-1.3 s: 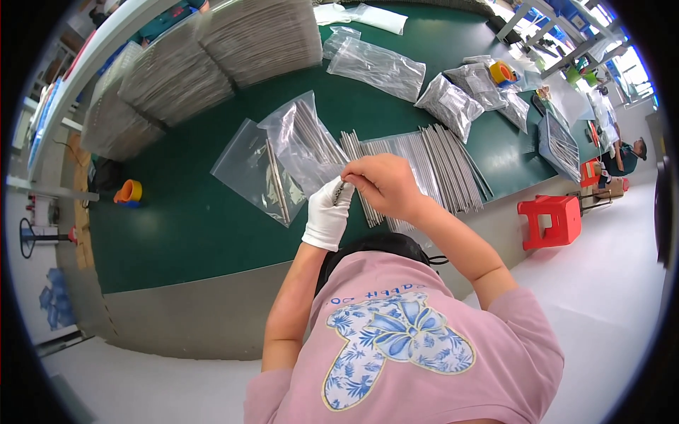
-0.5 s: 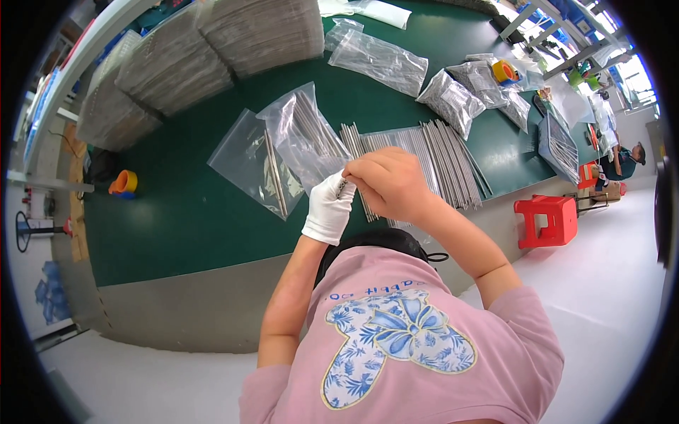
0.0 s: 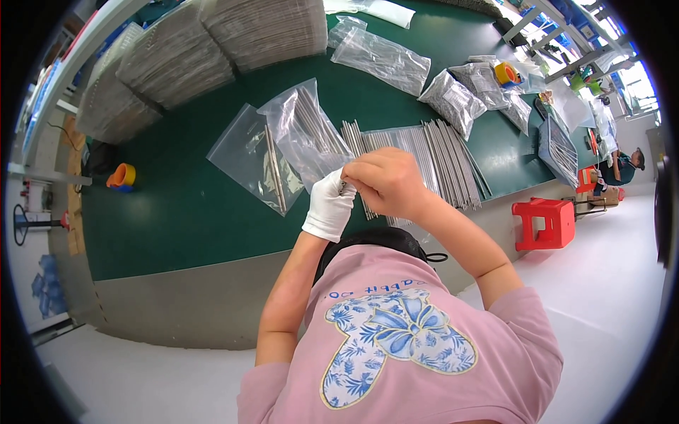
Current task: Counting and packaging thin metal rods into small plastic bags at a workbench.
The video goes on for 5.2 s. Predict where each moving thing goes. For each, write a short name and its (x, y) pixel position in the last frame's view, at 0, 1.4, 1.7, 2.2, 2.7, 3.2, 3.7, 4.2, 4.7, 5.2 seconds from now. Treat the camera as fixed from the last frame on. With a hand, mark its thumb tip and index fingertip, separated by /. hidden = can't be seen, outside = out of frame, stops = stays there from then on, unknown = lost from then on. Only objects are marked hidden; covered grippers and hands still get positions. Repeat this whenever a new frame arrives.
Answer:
bundle of thin metal rods: (343, 185) (342, 179) (349, 195) (347, 178) (347, 185) (337, 172) (334, 177) (346, 172) (344, 184) (343, 184)
thin metal rod: hidden hidden hidden hidden (349, 180) (469, 106) (457, 169) hidden hidden hidden
left hand: (354, 182)/(356, 170) (358, 179)/(358, 169) (363, 192)/(364, 183) (361, 172)/(362, 163) (358, 182)/(359, 172) (342, 164)/(346, 157) (334, 167)/(339, 159) (352, 170)/(354, 161) (355, 179)/(356, 166) (353, 179)/(354, 166)
right hand: (354, 179)/(350, 175) (352, 170)/(351, 167) (358, 189)/(357, 185) (378, 146)/(371, 140) (363, 175)/(367, 170) (500, 97)/(501, 92) (470, 197)/(472, 200) (425, 160)/(422, 156) (356, 176)/(351, 169) (351, 177)/(350, 174)

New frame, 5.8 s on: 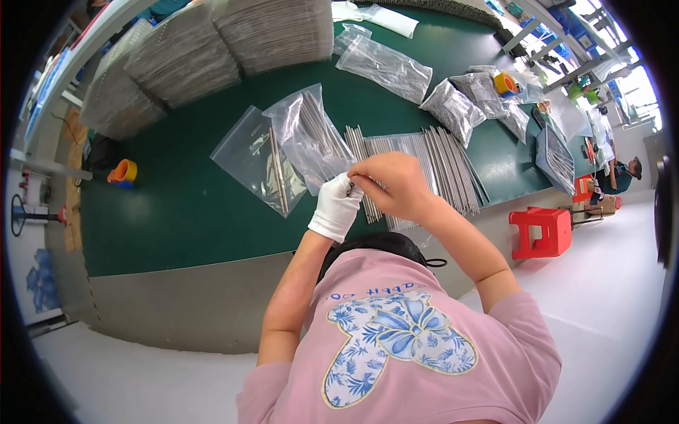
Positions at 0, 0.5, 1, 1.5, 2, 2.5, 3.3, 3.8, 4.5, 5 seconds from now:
bundle of thin metal rods: (350, 187) (354, 203) (354, 205) (351, 201) (358, 189) (357, 190) (357, 196) (370, 192) (347, 187) (362, 178)
left hand: (361, 183)/(362, 176) (364, 198)/(370, 186) (362, 199)/(371, 184) (365, 193)/(372, 177) (369, 187)/(368, 181) (369, 186)/(368, 181) (368, 193)/(368, 188) (370, 196)/(375, 182) (356, 182)/(362, 185) (373, 170)/(373, 175)
right hand: (360, 180)/(357, 175) (363, 195)/(364, 193) (362, 203)/(360, 199) (360, 202)/(357, 200) (372, 178)/(370, 175) (373, 175)/(371, 172) (370, 186)/(370, 182) (386, 190)/(388, 189) (419, 196)/(418, 200) (395, 205)/(399, 205)

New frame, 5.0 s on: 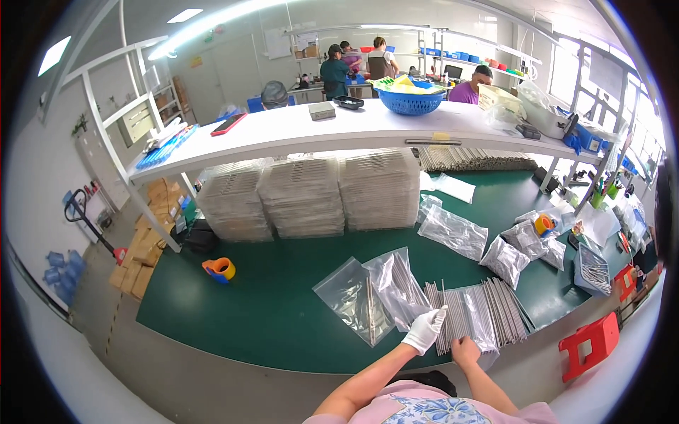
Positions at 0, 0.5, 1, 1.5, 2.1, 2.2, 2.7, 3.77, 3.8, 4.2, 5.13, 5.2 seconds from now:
bundle of thin metal rods: (435, 318) (424, 311) (433, 316) (433, 321) (437, 326) (437, 328) (435, 322) (430, 333) (430, 332) (429, 325) (426, 329) (427, 330)
left hand: (444, 311)/(443, 316) (436, 302)/(436, 311) (439, 315)/(442, 309) (443, 317)/(445, 311) (448, 320)/(446, 324) (449, 322)/(445, 328) (443, 320)/(444, 320) (437, 329)/(437, 324) (435, 329)/(436, 326) (434, 324)/(439, 320) (437, 329)/(440, 324) (439, 330)/(441, 325)
right hand: (456, 343)/(459, 343) (457, 308)/(459, 304) (442, 311)/(444, 307) (440, 312)/(442, 311) (443, 325)/(444, 322) (445, 325)/(446, 322) (447, 314)/(448, 312) (444, 321)/(446, 319) (444, 319)/(446, 316) (443, 319)/(444, 317) (435, 329)/(435, 325) (435, 330)/(436, 326)

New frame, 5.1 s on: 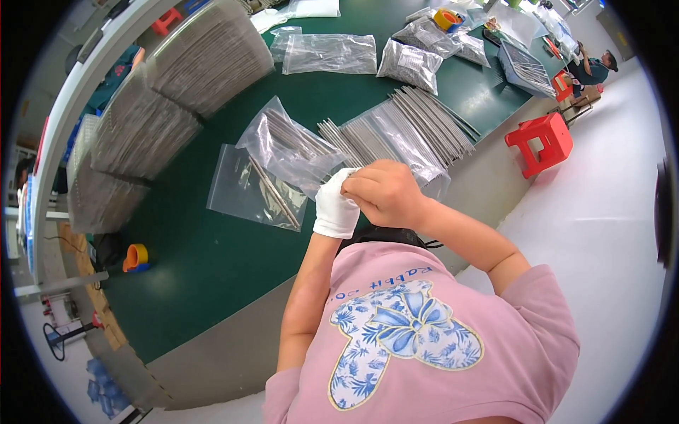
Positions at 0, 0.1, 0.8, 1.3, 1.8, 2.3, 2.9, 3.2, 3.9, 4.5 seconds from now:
bundle of thin metal rods: (346, 192) (347, 193) (347, 192) (350, 187) (351, 190) (367, 208) (379, 175) (362, 163) (349, 155) (349, 155)
thin metal rod: hidden hidden hidden hidden hidden (370, 204) (466, 166) (428, 127) hidden hidden
left hand: (360, 183)/(361, 175) (362, 183)/(363, 175) (360, 182)/(358, 179) (359, 176)/(356, 183) (357, 179)/(357, 175) (373, 202)/(373, 201) (431, 216)/(416, 201) (393, 191)/(379, 190) (360, 207)/(358, 206) (301, 301)/(300, 300)
right hand: (353, 195)/(350, 191) (354, 196)/(352, 192) (357, 193)/(353, 192) (358, 170)/(356, 167) (356, 181)/(352, 178) (376, 200)/(388, 203) (490, 187)/(485, 191) (450, 148)/(448, 152) (450, 208)/(447, 209) (355, 197)/(358, 192)

